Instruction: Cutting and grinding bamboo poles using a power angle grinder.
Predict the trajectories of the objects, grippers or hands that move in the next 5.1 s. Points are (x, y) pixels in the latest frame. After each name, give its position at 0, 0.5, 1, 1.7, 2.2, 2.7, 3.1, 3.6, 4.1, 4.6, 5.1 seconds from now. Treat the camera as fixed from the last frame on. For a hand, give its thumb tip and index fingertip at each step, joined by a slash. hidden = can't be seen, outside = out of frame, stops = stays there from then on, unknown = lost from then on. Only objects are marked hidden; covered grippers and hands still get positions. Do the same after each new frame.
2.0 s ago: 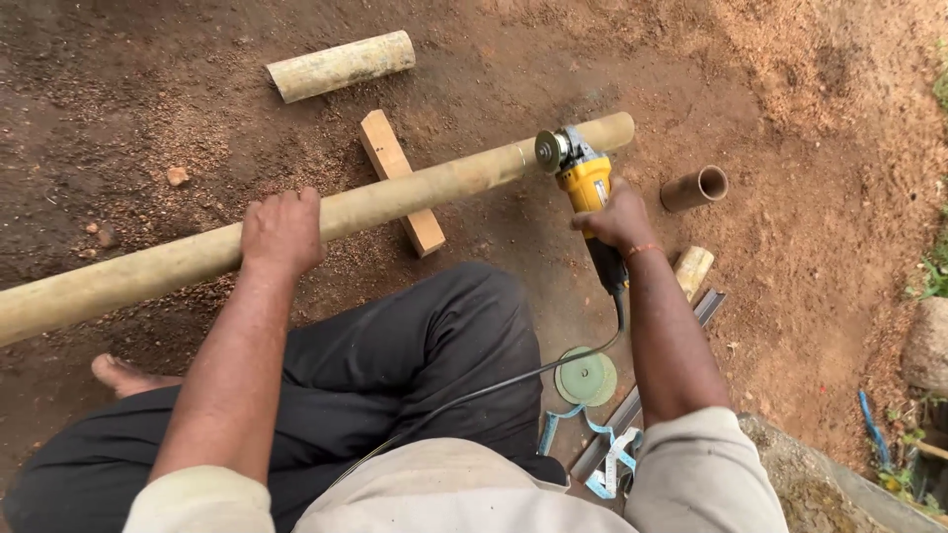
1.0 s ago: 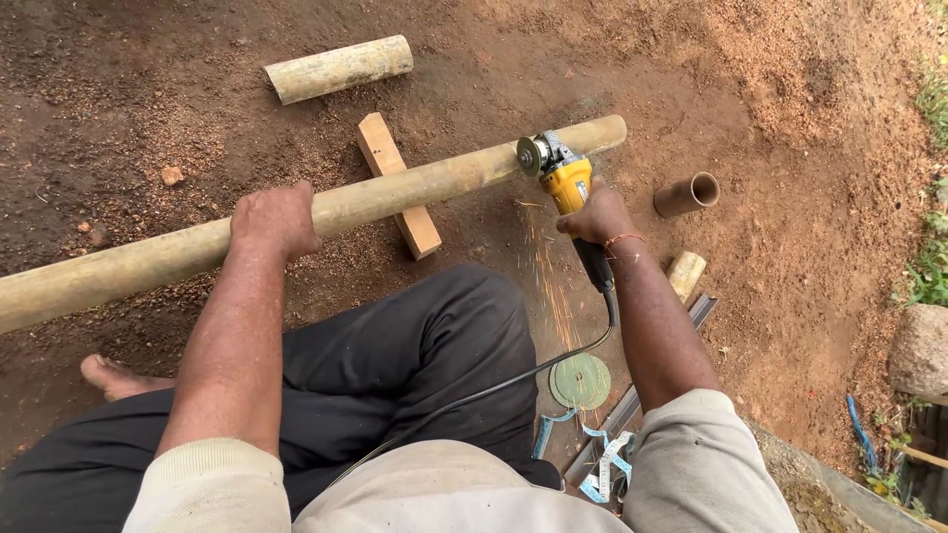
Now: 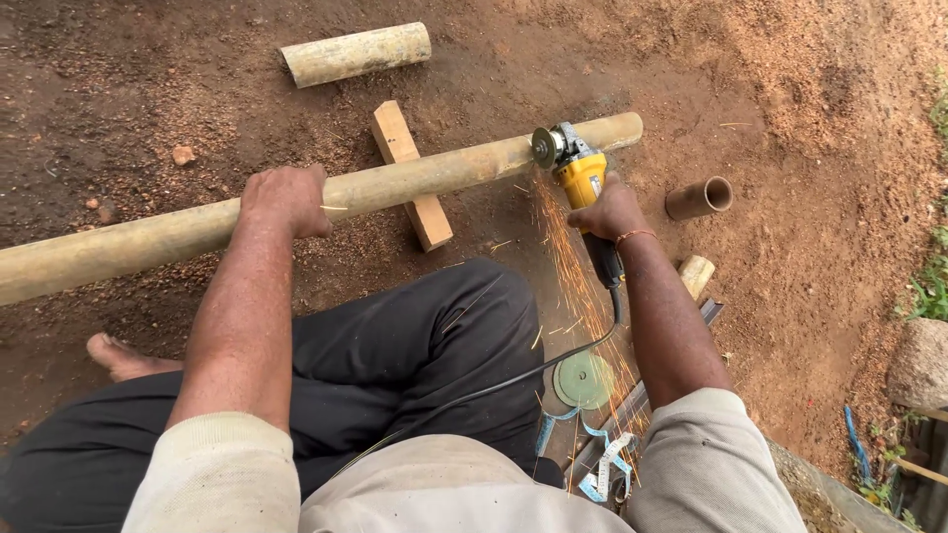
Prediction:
yellow and black angle grinder: (581, 178) (584, 175) (582, 177) (580, 181) (581, 190) (597, 192) (587, 190) stops

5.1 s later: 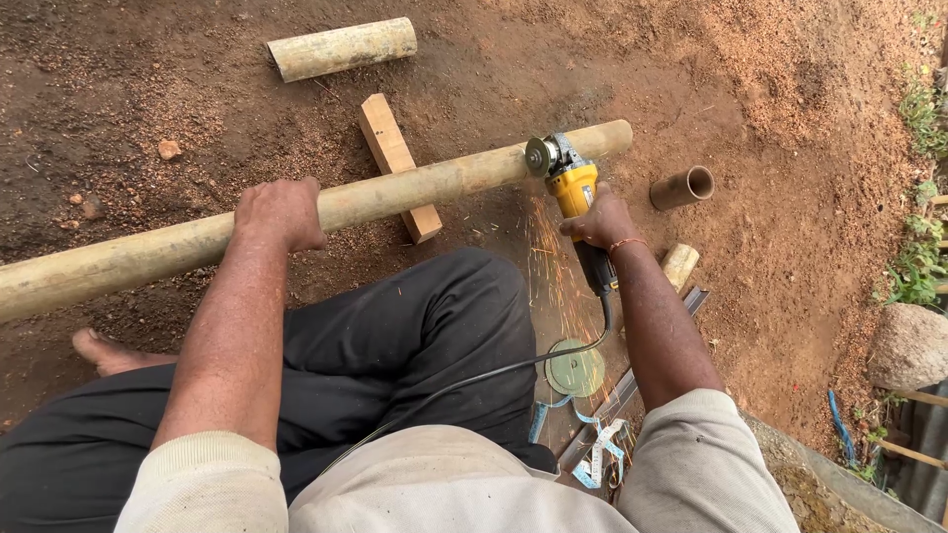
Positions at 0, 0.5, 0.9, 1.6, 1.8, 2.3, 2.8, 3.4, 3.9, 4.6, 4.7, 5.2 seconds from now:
long tan pole: (335, 206) (334, 206) (335, 209) (333, 208) (334, 208) (338, 214) (334, 213) (332, 214) (330, 216) (348, 223) stops
yellow and black angle grinder: (572, 188) (572, 190) (572, 192) (571, 197) (571, 196) (573, 181) (570, 187) (569, 193) (579, 224) (584, 189) stops
right hand: (564, 231)/(593, 200) (563, 233)/(595, 200) (565, 235)/(595, 203) (562, 238)/(592, 208) (561, 237)/(591, 207) (565, 225)/(593, 196) (563, 229)/(589, 202) (563, 233)/(593, 205) (568, 259)/(596, 229) (575, 230)/(604, 203) stops

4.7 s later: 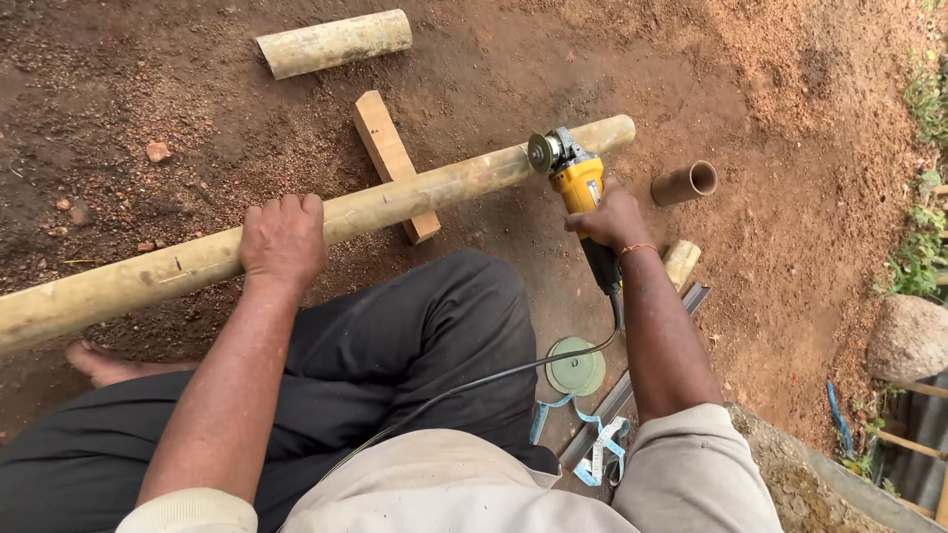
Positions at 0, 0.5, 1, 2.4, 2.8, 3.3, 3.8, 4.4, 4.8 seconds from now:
long tan pole: (339, 218) (338, 219) (338, 220) (343, 188) (349, 204) (329, 213) (327, 214) (321, 215) (318, 217)
left hand: (314, 233)/(305, 216) (312, 240)/(303, 218) (311, 241)/(303, 218) (309, 215)/(308, 183) (315, 226)/(314, 199) (305, 241)/(298, 213) (300, 245)/(293, 212) (300, 251)/(291, 212) (304, 257)/(293, 216)
right hand: (570, 227)/(601, 197) (568, 229)/(597, 199) (567, 233)/(599, 197) (567, 212)/(593, 186) (570, 224)/(598, 197) (563, 232)/(594, 196) (560, 228)/(592, 196) (563, 245)/(588, 211) (559, 231)/(590, 200)

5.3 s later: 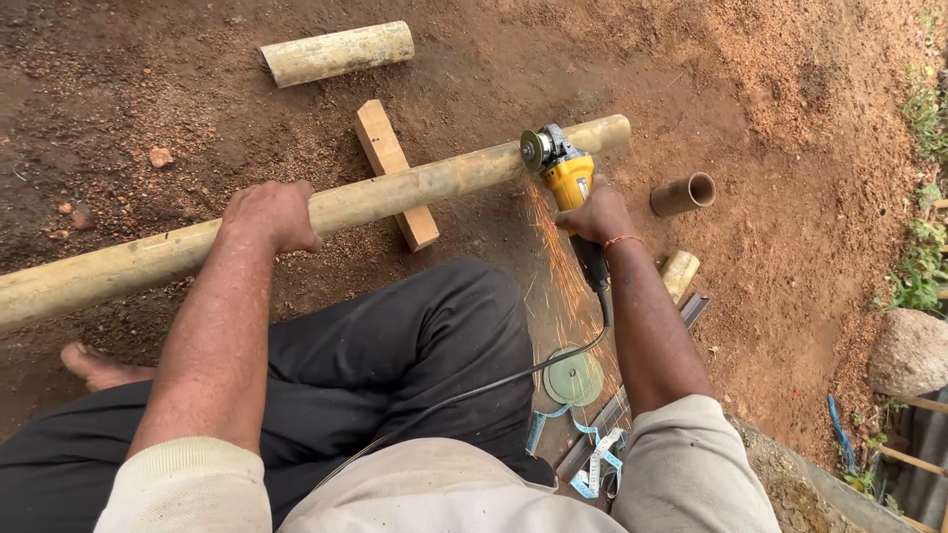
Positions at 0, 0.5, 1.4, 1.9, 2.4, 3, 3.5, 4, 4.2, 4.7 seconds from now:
yellow and black angle grinder: (569, 179) (569, 180) (568, 187) (570, 189) (574, 198) (568, 187) (566, 178) (574, 188) stops
right hand: (558, 221)/(591, 188) (562, 226)/(594, 192) (563, 232)/(591, 199) (563, 233)/(593, 199) (564, 244)/(597, 210) (561, 231)/(593, 200) (559, 219)/(590, 189) (567, 231)/(603, 199) (565, 239)/(595, 208) (563, 236)/(596, 203)

